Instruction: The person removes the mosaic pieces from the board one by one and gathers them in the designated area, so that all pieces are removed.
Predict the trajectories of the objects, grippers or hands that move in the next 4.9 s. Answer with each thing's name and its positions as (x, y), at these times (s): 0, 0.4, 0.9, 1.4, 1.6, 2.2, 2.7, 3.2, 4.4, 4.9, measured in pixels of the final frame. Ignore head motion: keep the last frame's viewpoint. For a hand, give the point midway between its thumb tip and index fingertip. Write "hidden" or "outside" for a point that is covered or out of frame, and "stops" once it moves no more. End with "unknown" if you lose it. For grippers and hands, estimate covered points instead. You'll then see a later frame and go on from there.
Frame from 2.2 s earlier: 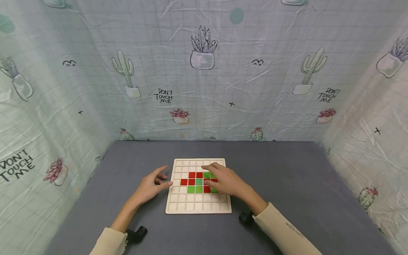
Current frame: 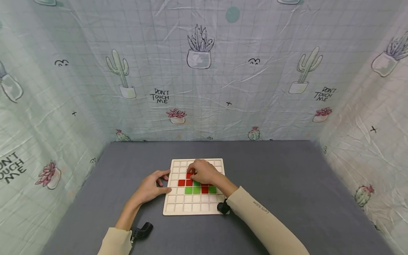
red square mosaic tile: (189, 176) (189, 176) (190, 175) (190, 175) (190, 175) (193, 171) (203, 167) (215, 164) (235, 162) (236, 161)
right hand: (187, 176) (187, 176) (188, 175) (188, 174) (188, 173) (191, 169) (201, 164) (213, 162) (234, 159) (235, 160)

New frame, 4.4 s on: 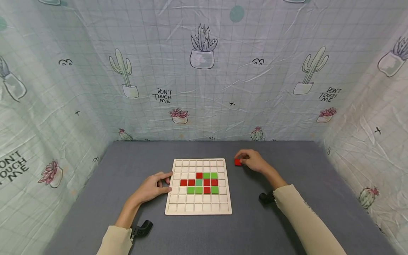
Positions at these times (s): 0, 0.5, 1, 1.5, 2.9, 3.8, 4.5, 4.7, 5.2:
right hand: (237, 160) (238, 160) (238, 161) (237, 163) (235, 162) (206, 167) (195, 176) stops

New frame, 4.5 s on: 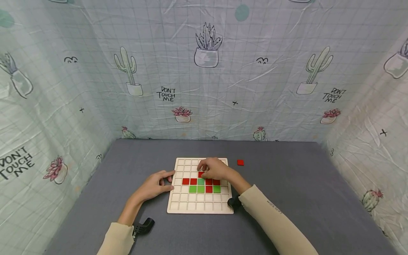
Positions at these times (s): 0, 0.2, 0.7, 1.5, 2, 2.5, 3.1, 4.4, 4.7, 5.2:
red square mosaic tile: (201, 174) (201, 174) (201, 174) (201, 174) (204, 170) (220, 164) (238, 161) (252, 162) stops
right hand: (198, 175) (198, 176) (199, 175) (199, 174) (203, 168) (218, 163) (237, 159) (250, 161) stops

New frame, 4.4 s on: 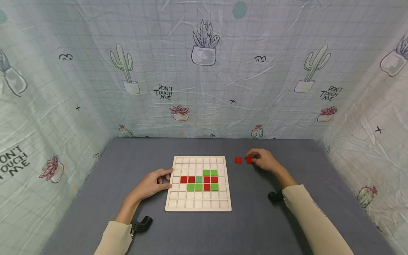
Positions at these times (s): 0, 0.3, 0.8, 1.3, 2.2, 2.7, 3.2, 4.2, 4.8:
right hand: (248, 159) (248, 159) (248, 159) (248, 162) (247, 162) (242, 161) (220, 163) (204, 173) (205, 174)

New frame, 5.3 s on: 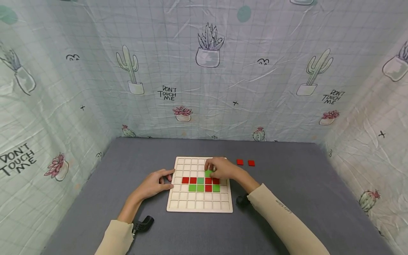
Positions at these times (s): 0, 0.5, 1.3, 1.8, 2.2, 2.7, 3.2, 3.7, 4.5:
green square mosaic tile: (208, 174) (208, 174) (216, 169) (235, 164) (246, 162) (254, 161) (262, 162) stops
right hand: (207, 174) (206, 172) (214, 167) (233, 162) (244, 159) (253, 159) (262, 159) stops

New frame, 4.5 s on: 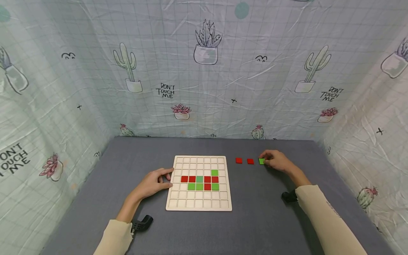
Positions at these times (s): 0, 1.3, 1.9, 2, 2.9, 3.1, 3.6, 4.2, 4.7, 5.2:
right hand: (261, 160) (258, 159) (240, 156) (237, 156) (203, 164) (196, 167) (185, 173) (180, 179) stops

